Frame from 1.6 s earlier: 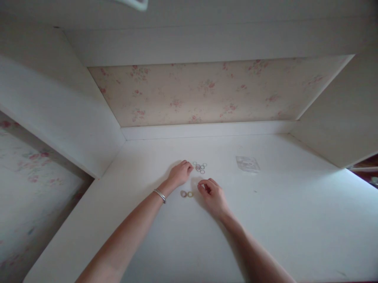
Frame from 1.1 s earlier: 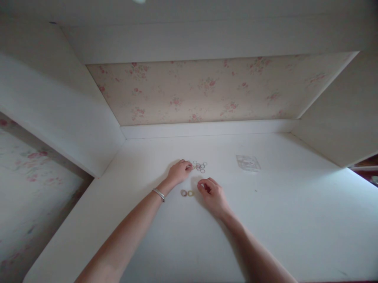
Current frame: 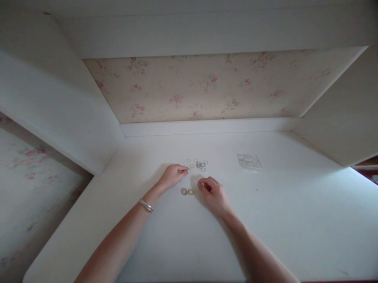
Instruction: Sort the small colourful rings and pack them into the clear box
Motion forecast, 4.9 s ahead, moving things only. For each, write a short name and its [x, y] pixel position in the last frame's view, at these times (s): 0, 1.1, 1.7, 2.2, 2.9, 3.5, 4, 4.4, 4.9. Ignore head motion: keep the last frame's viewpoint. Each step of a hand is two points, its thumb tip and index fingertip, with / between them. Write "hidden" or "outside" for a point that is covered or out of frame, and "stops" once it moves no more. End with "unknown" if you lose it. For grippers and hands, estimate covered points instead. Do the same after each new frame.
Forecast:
small yellow ring: [188, 170] [189, 189] [192, 185] [189, 184] [190, 185] [191, 189] [190, 191] hidden hidden
left hand: [189, 172]/[190, 171] [189, 190]/[190, 188] [191, 185]/[193, 185] [187, 182]/[190, 183] [188, 185]/[192, 185] [188, 188]/[193, 190] [170, 175]/[172, 175] [168, 181]/[171, 180] [168, 180]/[171, 179]
right hand: [201, 184]/[198, 186] [201, 184]/[198, 185] [201, 184]/[198, 186] [200, 185]/[197, 186] [200, 184]/[197, 186] [199, 185]/[197, 186] [193, 196]/[188, 186] [194, 194]/[190, 193] [193, 194]/[190, 194]

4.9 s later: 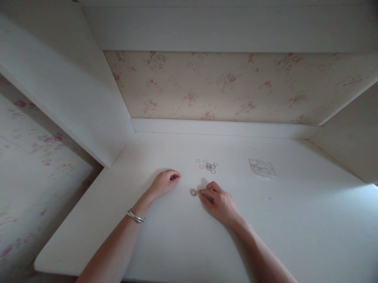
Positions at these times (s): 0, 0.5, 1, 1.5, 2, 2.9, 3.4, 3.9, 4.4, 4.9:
small orange-yellow ring: [201, 167] [201, 167] [202, 168] [203, 169] [202, 192] [202, 191] [199, 192] hidden hidden hidden
small purple ring: hidden hidden hidden hidden hidden hidden hidden [209, 167] [213, 168] [216, 173]
right hand: [204, 196]/[200, 195] [203, 197]/[200, 195] [204, 172]/[202, 170] [205, 169]/[204, 171] [206, 194]/[203, 194] [207, 191]/[204, 191] [215, 168]/[213, 166] [210, 167]/[209, 168] [214, 168]/[212, 169] [218, 173]/[216, 174]

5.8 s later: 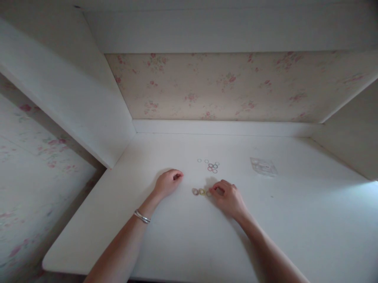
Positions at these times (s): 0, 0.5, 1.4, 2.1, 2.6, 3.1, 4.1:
small pink ring: [210, 169] [211, 168] [212, 178] [199, 192] [198, 191] [196, 191] hidden
small purple ring: [214, 171] [214, 171] [214, 171] [214, 171] [214, 171] [215, 173] [208, 193]
left hand: [180, 177]/[183, 177] [212, 168]/[212, 169] [212, 177]/[211, 179] [197, 192]/[198, 194] [197, 194]/[198, 194] [191, 185]/[191, 186] [190, 184]/[190, 186]
right hand: [212, 188]/[213, 192] [222, 177]/[221, 182] [223, 176]/[221, 180] [222, 177]/[221, 181] [221, 178]/[219, 179] [219, 177]/[216, 176] [212, 194]/[210, 196]

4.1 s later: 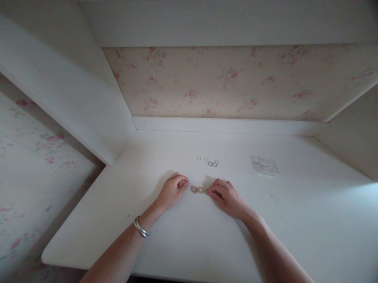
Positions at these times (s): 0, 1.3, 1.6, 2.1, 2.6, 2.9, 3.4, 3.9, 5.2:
small purple ring: [210, 164] [210, 163] [210, 163] [209, 190] stops
small blue ring: [215, 164] [215, 164] [215, 164] [215, 164] [215, 164] [215, 164] [215, 164] [215, 164] [215, 191]
left hand: [188, 182]/[189, 184] [211, 164]/[210, 166] [211, 163]/[211, 164] [213, 190]/[212, 193] [212, 190]/[210, 194] [196, 175]/[196, 177] [189, 173]/[190, 174] stops
right hand: [211, 192]/[208, 194] [219, 179]/[216, 180] [219, 179]/[216, 180] [220, 179]/[216, 180] [219, 179]/[216, 181] [219, 179]/[215, 181] [216, 178]/[213, 179] [217, 165]/[214, 167] [220, 194]/[215, 194]

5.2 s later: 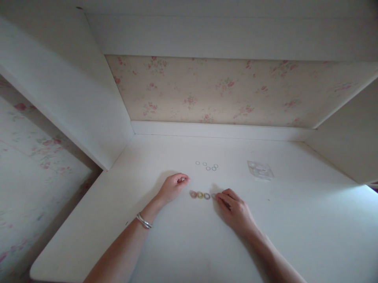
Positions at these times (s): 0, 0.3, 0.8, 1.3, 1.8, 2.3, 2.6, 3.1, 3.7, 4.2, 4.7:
small blue ring: [214, 196] [214, 196] [214, 196] [214, 196] [207, 196] [207, 195] [207, 195] [207, 195] hidden hidden hidden
small blue ring: [214, 168] [214, 168] [214, 168] [214, 168] [214, 168] [214, 168] [215, 170] [212, 181] [206, 195] stops
left hand: [189, 179]/[189, 180] [188, 179]/[189, 180] [189, 179]/[189, 180] [189, 179]/[189, 180] [189, 179]/[190, 180] [189, 180]/[190, 181] [189, 180]/[190, 181] [188, 180]/[190, 181] [189, 180]/[190, 180] [201, 175]/[201, 175] [208, 171]/[208, 173]
right hand: [219, 199]/[215, 199] [225, 191]/[222, 193] [224, 192]/[220, 194] [217, 198]/[214, 199] [211, 197]/[207, 198] [218, 179]/[215, 180] [216, 170]/[214, 172] [214, 181]/[212, 184] [210, 197]/[208, 200] [224, 185]/[222, 186] [226, 184]/[222, 185]

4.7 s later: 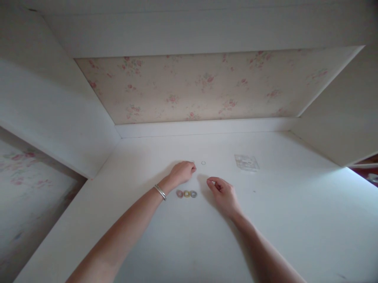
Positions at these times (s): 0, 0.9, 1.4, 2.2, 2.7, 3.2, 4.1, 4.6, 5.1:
small blue ring: [195, 168] [194, 194] stops
small pale green ring: [192, 162] [192, 162] [192, 162] [193, 162] [192, 162] [199, 192] [199, 195] [199, 195] hidden
small pale green ring: [203, 163] [203, 163] [203, 163] [203, 163] [203, 163] [203, 163] [204, 163] [205, 163] [201, 193]
left hand: [194, 169]/[195, 171] [193, 194]/[195, 196] [193, 192]/[193, 194] [175, 188]/[177, 189] stops
right hand: [210, 181]/[208, 182] [210, 182]/[206, 183] [209, 183]/[206, 184] [193, 163]/[193, 164] [194, 164]/[195, 165] [202, 192]/[202, 195] [208, 169]/[207, 167] [205, 165]/[206, 167] [204, 193]/[203, 196]

